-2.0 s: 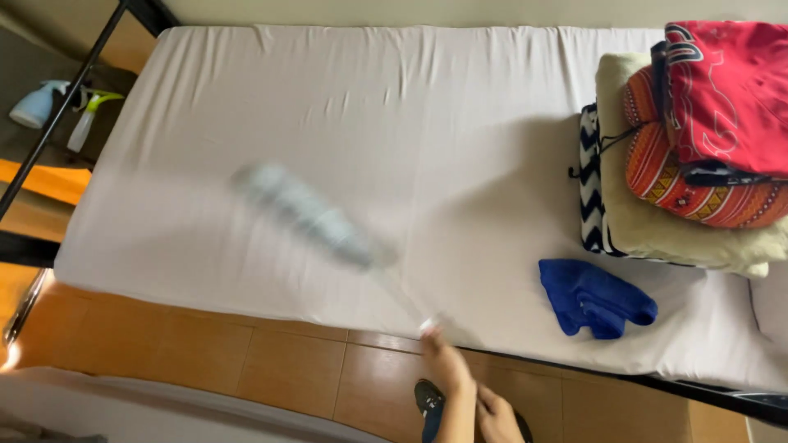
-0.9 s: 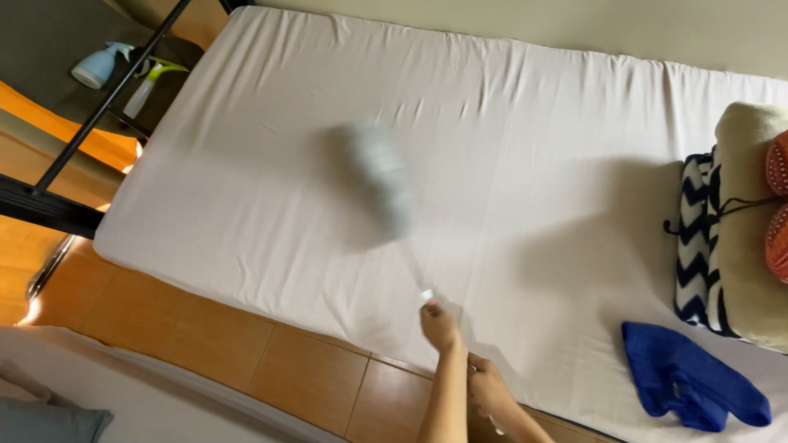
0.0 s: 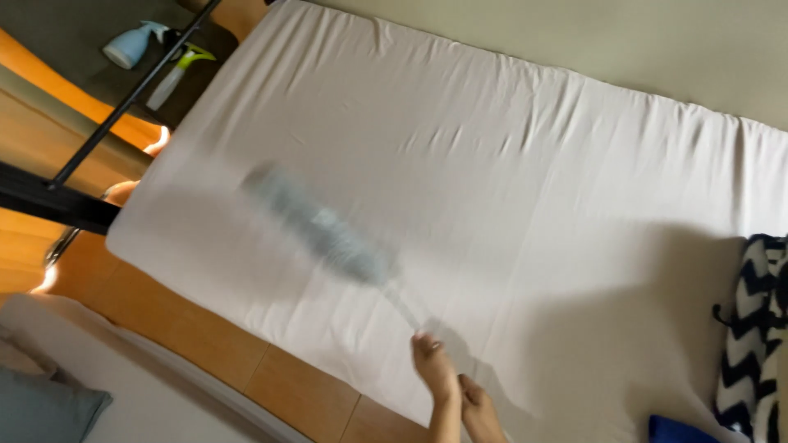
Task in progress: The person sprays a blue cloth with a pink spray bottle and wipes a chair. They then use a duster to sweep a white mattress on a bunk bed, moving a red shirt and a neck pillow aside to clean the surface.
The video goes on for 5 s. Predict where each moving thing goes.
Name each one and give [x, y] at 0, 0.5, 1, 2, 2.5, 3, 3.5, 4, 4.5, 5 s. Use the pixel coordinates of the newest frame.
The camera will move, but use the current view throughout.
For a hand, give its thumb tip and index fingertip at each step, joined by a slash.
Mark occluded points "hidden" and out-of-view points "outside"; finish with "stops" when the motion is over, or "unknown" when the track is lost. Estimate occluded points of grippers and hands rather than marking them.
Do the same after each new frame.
gray fluffy duster: [332, 236] [329, 262] [357, 234] [433, 210] [388, 206] [437, 176] [474, 223] [433, 240] [407, 222] [359, 250]
left hand: [430, 336]/[436, 338] [436, 353]/[446, 358] [423, 336]/[436, 339] [470, 322]/[478, 325] [424, 315]/[433, 318] [449, 252]/[454, 256] [485, 313]/[493, 313] [476, 326]/[477, 320] [452, 304]/[457, 300] [424, 316]/[418, 305]
right hand: [459, 386]/[455, 377] [504, 360]/[498, 358] unknown

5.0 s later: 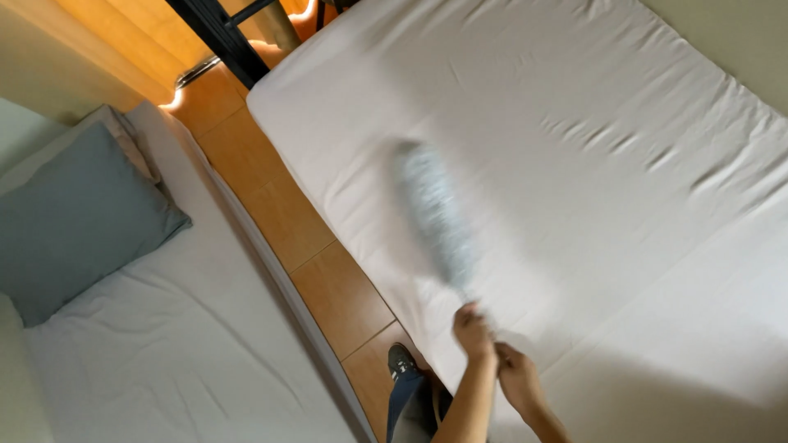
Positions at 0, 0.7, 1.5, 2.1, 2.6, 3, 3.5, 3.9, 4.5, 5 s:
gray fluffy duster: [441, 224] [299, 226] [417, 107] [343, 195] [282, 219] [256, 214] [346, 147] [344, 137] outside [468, 4]
left hand: [478, 319]/[477, 305] [389, 260]/[394, 256] [422, 212]/[426, 201] [397, 246]/[402, 241] [381, 238]/[386, 230] [352, 216]/[359, 210] [406, 197]/[416, 200] [407, 182]/[414, 181] [515, 59]/[520, 63] [489, 71]/[495, 69]
right hand: [498, 358]/[490, 344] [416, 292]/[411, 290] [441, 248]/[436, 243] [434, 288]/[431, 285] [422, 265]/[420, 264] [386, 232]/[382, 234] [426, 222]/[423, 216] [441, 199]/[437, 197] [519, 83]/[513, 88] [513, 117]/[508, 111]

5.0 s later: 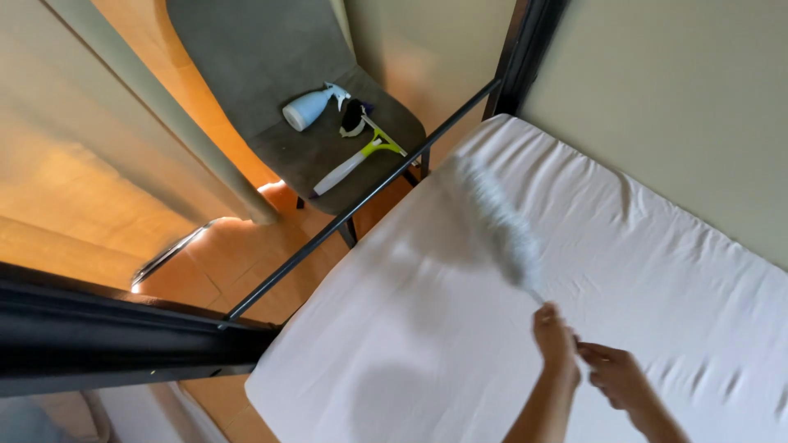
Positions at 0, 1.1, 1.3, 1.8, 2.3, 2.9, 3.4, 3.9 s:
gray fluffy duster: [502, 229] [435, 321] [335, 436] [485, 425] outside outside outside outside
left hand: [549, 314]/[555, 310] [494, 426]/[496, 419] outside outside outside outside outside outside
right hand: [591, 372]/[575, 353] outside outside outside outside outside outside outside

